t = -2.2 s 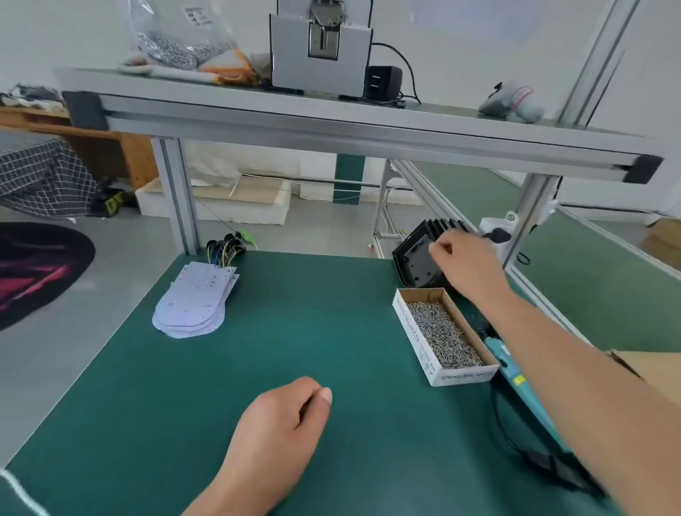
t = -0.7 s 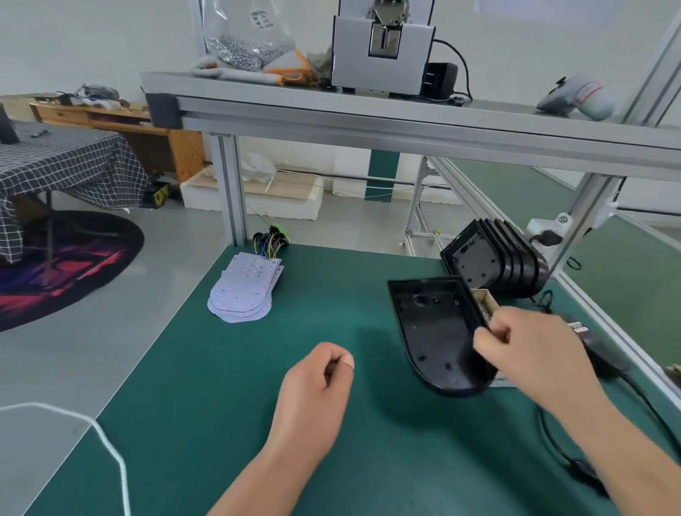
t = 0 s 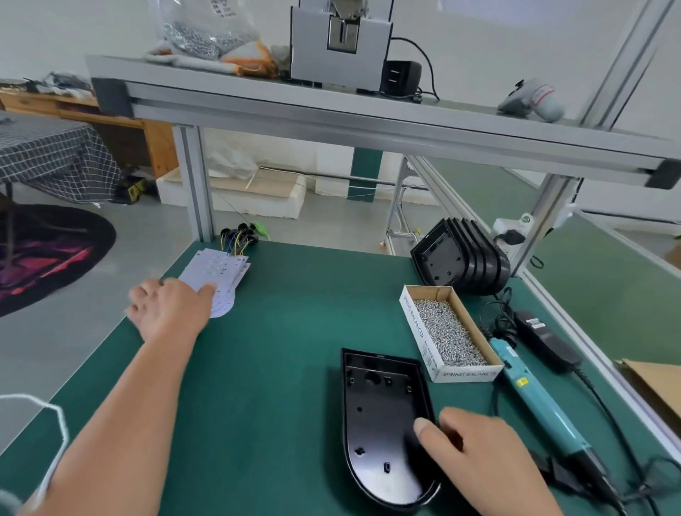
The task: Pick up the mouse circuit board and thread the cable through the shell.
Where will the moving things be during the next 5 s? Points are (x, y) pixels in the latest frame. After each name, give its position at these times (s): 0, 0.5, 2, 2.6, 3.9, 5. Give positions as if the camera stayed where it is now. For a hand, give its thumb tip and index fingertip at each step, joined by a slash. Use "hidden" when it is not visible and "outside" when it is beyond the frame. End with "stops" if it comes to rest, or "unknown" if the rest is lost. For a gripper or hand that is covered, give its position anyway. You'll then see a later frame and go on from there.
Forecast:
black plastic mouse shell: (387, 426) (390, 429) (398, 434) stops
white circuit board with black cable: (211, 275) (206, 263) (353, 379) (337, 304) (344, 307) (352, 307)
left hand: (206, 283)/(162, 292) (197, 272)/(180, 270) (318, 381)/(336, 357) (324, 325)/(343, 306) (334, 326)/(347, 316) (345, 323)/(361, 311)
right hand: (417, 421)/(439, 432) (425, 414)/(456, 436) (349, 337)/(331, 332) (405, 276)/(381, 278) (474, 305)/(455, 327) (421, 348)/(411, 346)

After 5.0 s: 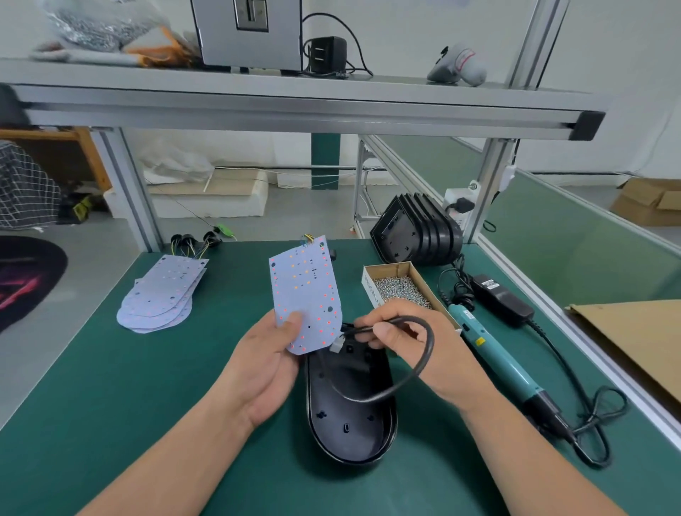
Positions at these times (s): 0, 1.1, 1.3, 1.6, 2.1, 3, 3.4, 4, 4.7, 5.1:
black plastic mouse shell: (352, 399) (360, 385) (369, 383) (371, 384) (378, 393) (398, 400) (358, 409) (360, 420) (364, 414) (392, 414)
white circuit board with black cable: (305, 296) (310, 286) (321, 296) (321, 297) (324, 308) (304, 342) (283, 275) (322, 304) (313, 296) (317, 301)
left hand: (301, 313)/(318, 298) (306, 304)/(327, 292) (312, 311)/(332, 298) (311, 313)/(331, 305) (312, 328)/(333, 317) (284, 355)/(305, 353) (289, 297)/(314, 292) (316, 324)/(332, 313) (314, 321)/(332, 313) (314, 327)/(332, 315)
right hand: (377, 325)/(368, 325) (370, 319)/(364, 313) (376, 311)/(373, 305) (376, 310)/(378, 305) (381, 310)/(375, 299) (382, 331)/(378, 310) (355, 338)/(362, 332) (391, 337)/(406, 327) (400, 319)/(400, 324) (365, 365)/(346, 336)

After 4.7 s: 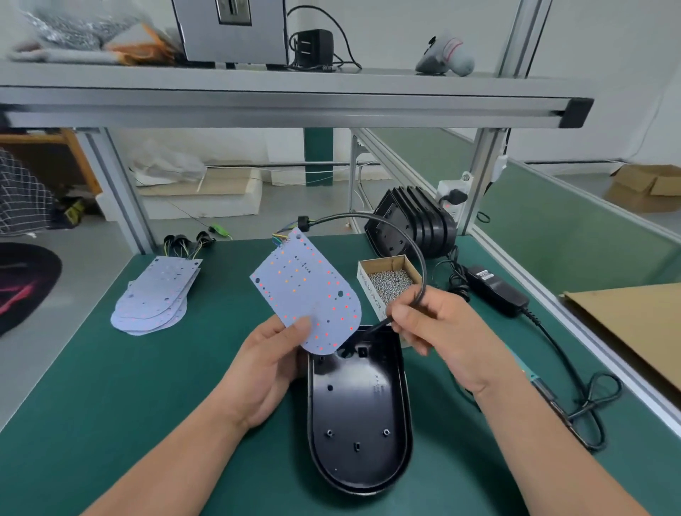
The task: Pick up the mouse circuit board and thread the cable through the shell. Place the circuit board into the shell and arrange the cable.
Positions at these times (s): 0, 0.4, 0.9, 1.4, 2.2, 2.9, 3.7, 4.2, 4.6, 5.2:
black plastic mouse shell: (359, 407) (389, 406) (374, 394) (391, 388) (424, 321) (389, 340) (362, 342) (476, 318) (419, 305) (352, 354)
white circuit board with black cable: (306, 293) (311, 297) (315, 298) (333, 328) (307, 348) (323, 332) (336, 347) (452, 285) (406, 310) (329, 362)
left hand: (308, 317)/(327, 308) (309, 323)/(327, 311) (314, 323)/(332, 316) (318, 347)/(339, 337) (290, 377)/(316, 368) (331, 369)/(346, 354) (342, 389)/(348, 391) (282, 349)/(287, 347) (243, 307)/(267, 291) (281, 310)/(300, 307)
right hand: (395, 312)/(394, 317) (361, 359)/(341, 331) (335, 404)/(316, 327) (378, 416)/(382, 348) (425, 324)/(438, 274) (389, 353)/(391, 303) (355, 398)/(356, 322) (438, 339)/(433, 305) (410, 355)/(399, 297) (355, 413)/(337, 329)

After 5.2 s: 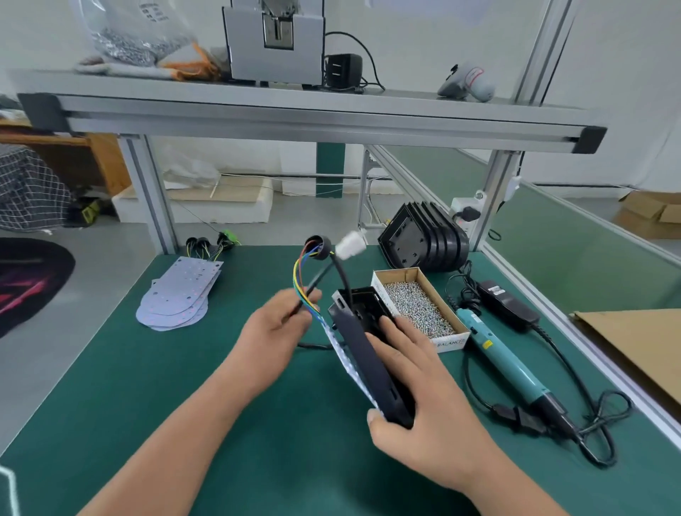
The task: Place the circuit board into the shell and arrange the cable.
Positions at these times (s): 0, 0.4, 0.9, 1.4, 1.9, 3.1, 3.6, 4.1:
black plastic mouse shell: (372, 356) (371, 354) (400, 350) (406, 343) (384, 326) (354, 354) (337, 350) (365, 356)
white circuit board with black cable: (349, 364) (354, 365) (345, 370) (363, 370) (368, 374) (415, 359) (364, 356) (392, 361)
left hand: (303, 312)/(321, 310) (340, 333)/(354, 328) (320, 315)/(316, 320) (280, 304)/(290, 316) (332, 320)/(339, 331) (338, 313)/(332, 340) (332, 309)/(333, 318) (334, 314)/(339, 321)
right hand: (373, 413)/(359, 331) (367, 412)/(363, 330) (363, 417)/(375, 323) (389, 376)/(380, 335) (387, 373)/(380, 369) (412, 337)/(396, 328) (357, 293)/(345, 299) (378, 300)/(380, 300)

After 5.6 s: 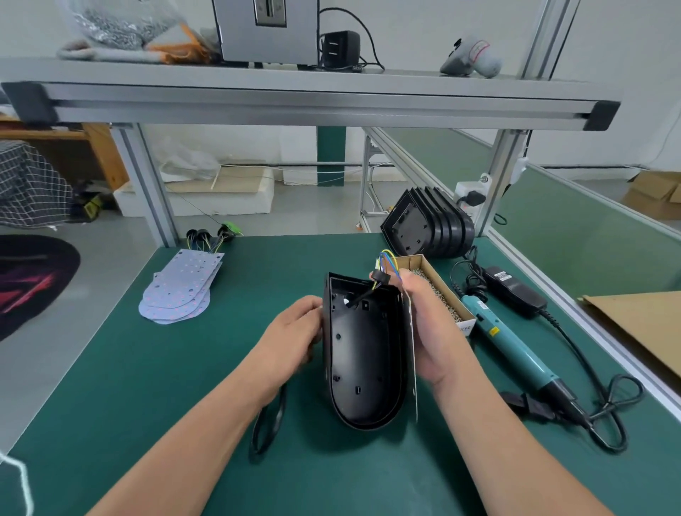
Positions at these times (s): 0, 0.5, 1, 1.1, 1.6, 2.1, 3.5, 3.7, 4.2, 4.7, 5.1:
black plastic mouse shell: (365, 351) (341, 356) (338, 346) (330, 341) (343, 325) (324, 311) (330, 314) (330, 316) (334, 324) (331, 322) (328, 321)
white circuit board with black cable: (412, 353) (380, 366) (374, 371) (371, 369) (397, 376) (369, 383) (375, 380) (375, 381) (384, 378) (378, 380) (375, 380)
left hand: (323, 321)/(331, 326) (300, 318)/(312, 326) (314, 315)/(327, 311) (307, 321)/(323, 318) (305, 300)/(322, 301) (298, 297)/(311, 308) (319, 305)/(317, 277) (325, 310)/(317, 276) (318, 306)/(315, 270) (313, 301)/(311, 266) (315, 300)/(312, 266)
right hand: (392, 270)/(368, 277) (366, 286)/(350, 285) (367, 299)/(347, 279) (366, 288)/(347, 288) (335, 281)/(323, 277) (327, 284)/(316, 290) (322, 286)/(324, 281) (326, 288)/(324, 288) (318, 282)/(316, 283) (320, 284)/(323, 282) (315, 282)/(302, 290)

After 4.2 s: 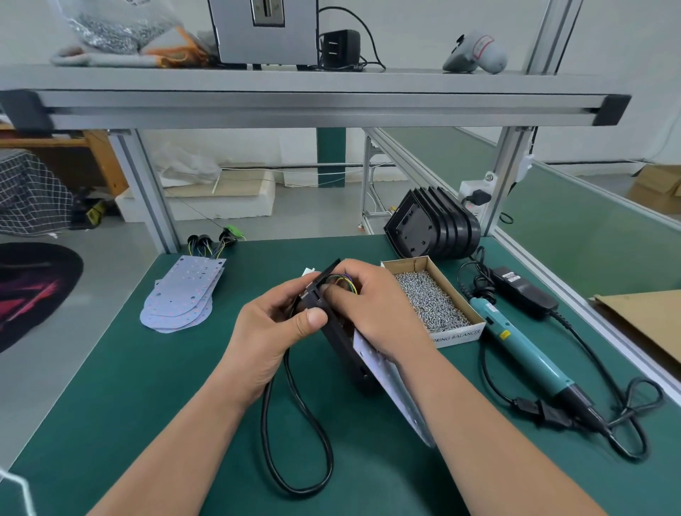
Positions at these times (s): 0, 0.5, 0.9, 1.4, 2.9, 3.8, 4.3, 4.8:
black plastic mouse shell: (340, 332) (337, 330) (334, 329) (325, 329) (352, 326) (339, 320) (346, 324) (359, 332)
white circuit board with black cable: (394, 387) (387, 389) (384, 390) (382, 384) (392, 358) (368, 312) (346, 322) (363, 334)
left hand: (324, 313)/(319, 275) (318, 309)/(315, 272) (320, 307)/(316, 272) (292, 287)/(317, 286) (356, 321)/(344, 277) (333, 311)/(333, 286) (336, 315)/(317, 293) (346, 330)/(337, 296)
right hand: (323, 288)/(321, 289) (325, 290)/(328, 288) (319, 288)/(306, 297) (322, 291)/(321, 269) (341, 288)/(373, 255) (404, 301)/(396, 298) (381, 318)/(383, 311) (375, 285)/(377, 273)

